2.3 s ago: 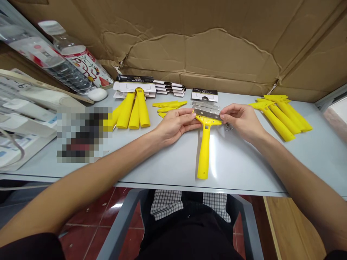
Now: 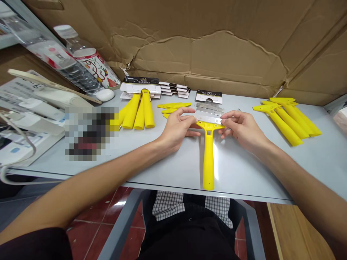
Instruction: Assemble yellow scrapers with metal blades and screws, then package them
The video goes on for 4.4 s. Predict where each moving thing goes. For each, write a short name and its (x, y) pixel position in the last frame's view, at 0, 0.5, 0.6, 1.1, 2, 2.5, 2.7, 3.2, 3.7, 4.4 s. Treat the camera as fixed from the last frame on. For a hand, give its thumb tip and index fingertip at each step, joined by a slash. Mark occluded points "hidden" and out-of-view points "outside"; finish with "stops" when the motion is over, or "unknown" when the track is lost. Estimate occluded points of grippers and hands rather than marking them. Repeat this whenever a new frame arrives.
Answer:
yellow blade clamp plate: (166, 116) (166, 116) (166, 116) (166, 116) (166, 116) (179, 120) (180, 121) (179, 124) (182, 122) (192, 100)
left hand: (200, 120)/(194, 112) (200, 119)/(195, 112) (200, 118)/(195, 112) (200, 119)/(194, 111) (184, 107)/(184, 105) (184, 123)/(188, 121) (182, 118)/(189, 117) (187, 130)/(188, 124) (184, 122)/(184, 124) (186, 92)/(182, 91)
right hand: (216, 122)/(221, 119) (218, 125)/(223, 118) (218, 125)/(223, 118) (215, 125)/(221, 122) (222, 121)/(229, 118) stops

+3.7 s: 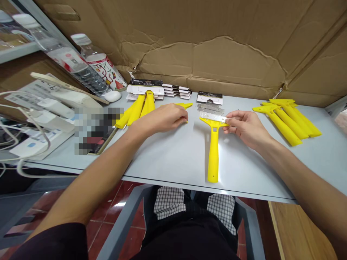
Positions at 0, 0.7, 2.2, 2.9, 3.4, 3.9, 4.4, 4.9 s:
yellow blade clamp plate: (183, 121) (193, 100) (214, 122) (215, 120) (214, 119) stops
left hand: (186, 121)/(185, 124) (187, 93)/(184, 92) (207, 116)/(200, 117) (203, 117)/(200, 117) (208, 118)/(202, 116) (206, 118)/(202, 117) stops
right hand: (221, 122)/(227, 118) (221, 122)/(226, 119) (222, 122)/(226, 118) (221, 123)/(225, 120) (220, 121)/(224, 119) (220, 122)/(228, 118) (223, 114)/(224, 116) (220, 119)/(225, 117)

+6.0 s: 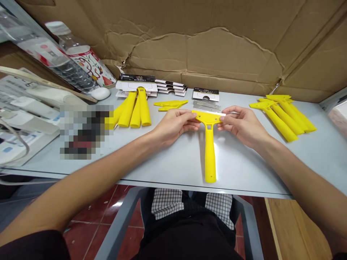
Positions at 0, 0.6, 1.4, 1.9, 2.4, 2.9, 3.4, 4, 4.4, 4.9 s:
yellow scraper handle: (210, 149) (208, 151) (206, 152) (203, 156) (214, 154) (212, 154) (207, 143) (208, 146) stops
left hand: (198, 114)/(200, 118) (205, 120)/(206, 127) (200, 114)/(203, 122) (199, 120)/(203, 125) (201, 117)/(201, 124) (198, 119)/(199, 124) (193, 112)/(193, 116) (195, 115)/(195, 118) stops
right hand: (217, 119)/(224, 113) (216, 121)/(221, 114) (216, 121)/(219, 116) (212, 126)/(215, 125) (215, 123)/(219, 121) (217, 114)/(222, 120) (247, 108)/(247, 111) (240, 123)/(235, 124) (239, 132)/(234, 134) (239, 130)/(234, 133)

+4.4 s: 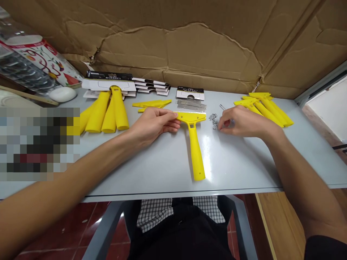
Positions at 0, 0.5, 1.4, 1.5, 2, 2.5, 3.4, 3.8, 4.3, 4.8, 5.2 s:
yellow scraper handle: (195, 147) (195, 147) (202, 160) (202, 159) (202, 160) (202, 160) (202, 160) (201, 158) (199, 150) (197, 154) (185, 146)
metal scraper blade: (191, 112) (192, 112) (192, 120) (190, 120) (188, 120) (191, 120) (190, 119) (195, 120) (193, 114) (196, 115) (196, 108)
yellow blade clamp plate: (191, 117) (192, 117) (196, 126) (194, 126) (193, 126) (195, 126) (194, 126) (198, 126) (194, 119) (196, 122) (194, 114)
small metal screw: hidden (218, 128) (201, 123) (198, 129) (193, 125) (192, 126) (191, 125) (189, 124) (184, 117) (186, 120) (186, 108)
left hand: (179, 115)/(180, 119) (179, 115)/(180, 120) (188, 122)/(189, 129) (188, 122)/(189, 129) (189, 122)/(190, 129) (188, 122)/(189, 129) (188, 122)/(190, 128) (187, 121)/(188, 128) (181, 115)/(182, 121) (184, 117)/(184, 122) (198, 132)/(182, 101)
right hand: (225, 130)/(221, 132) (225, 128)/(221, 131) (206, 123)/(205, 127) (202, 126)/(200, 131) (198, 124)/(194, 126) (209, 126)/(193, 131) (208, 126)/(191, 129) (214, 115)/(203, 114) (214, 116)/(214, 114) (202, 125)/(205, 126) (201, 119)/(206, 120)

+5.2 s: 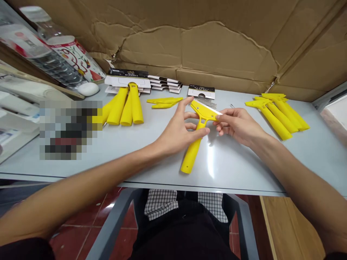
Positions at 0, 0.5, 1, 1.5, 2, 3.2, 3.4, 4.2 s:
yellow scraper handle: (195, 143) (190, 129) (192, 128) (192, 128) (182, 136) (182, 137) (186, 141) (186, 144)
metal scraper blade: (207, 107) (209, 107) (208, 108) (207, 108) (204, 104) (199, 102) (198, 102) (200, 107)
yellow blade clamp plate: (205, 113) (206, 112) (205, 112) (205, 112) (201, 108) (196, 107) (197, 108) (199, 114)
small metal screw: (198, 106) hidden hidden hidden (197, 103) (190, 104) (189, 107) (191, 112)
small metal screw: hidden hidden hidden hidden hidden (219, 122) (221, 117) (215, 114)
left hand: (208, 130)/(194, 99) (200, 125)/(203, 107) (197, 126)/(201, 107) (198, 127)/(201, 113) (205, 129)/(202, 124) (204, 121)/(193, 127) (204, 123)/(198, 126) (205, 131)/(197, 129)
right hand: (211, 118)/(216, 119) (211, 120)/(216, 119) (209, 120)/(214, 121) (208, 121)/(214, 121) (234, 88)/(232, 101) (223, 123)/(220, 126) (217, 117)/(221, 119) (214, 114)/(215, 116)

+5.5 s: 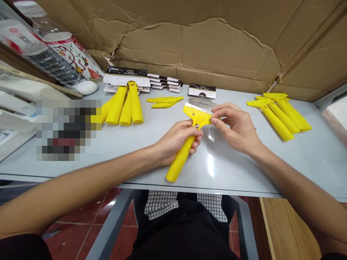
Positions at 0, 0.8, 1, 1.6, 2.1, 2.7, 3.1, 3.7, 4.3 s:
yellow scraper handle: (186, 147) (191, 133) (190, 133) (189, 133) stops
metal scraper blade: (198, 108) (201, 102) (199, 101) (199, 101) (199, 104) (196, 101) stops
yellow blade clamp plate: (197, 116) (200, 108) (198, 107) (198, 107) (198, 110) (197, 107) stops
small metal screw: (192, 114) (193, 107) (191, 105) (191, 107) (191, 109) (188, 107) stops
small metal screw: (210, 120) (210, 109) (208, 108) (207, 109) (208, 112) (205, 108) stops
small screwdriver with clear and red handle: (238, 104) (238, 104) (238, 104) (238, 104) (238, 104) (238, 104) (238, 104) (232, 103) (231, 92)
left hand: (205, 134)/(199, 133) (206, 122)/(201, 122) (204, 120)/(200, 119) (203, 122)/(196, 123) (205, 123)/(197, 124) (203, 121)/(194, 122) stops
right hand: (211, 119)/(210, 122) (207, 105)/(214, 104) (204, 104)/(212, 102) (211, 107)/(219, 102) (203, 108)/(214, 107) unknown

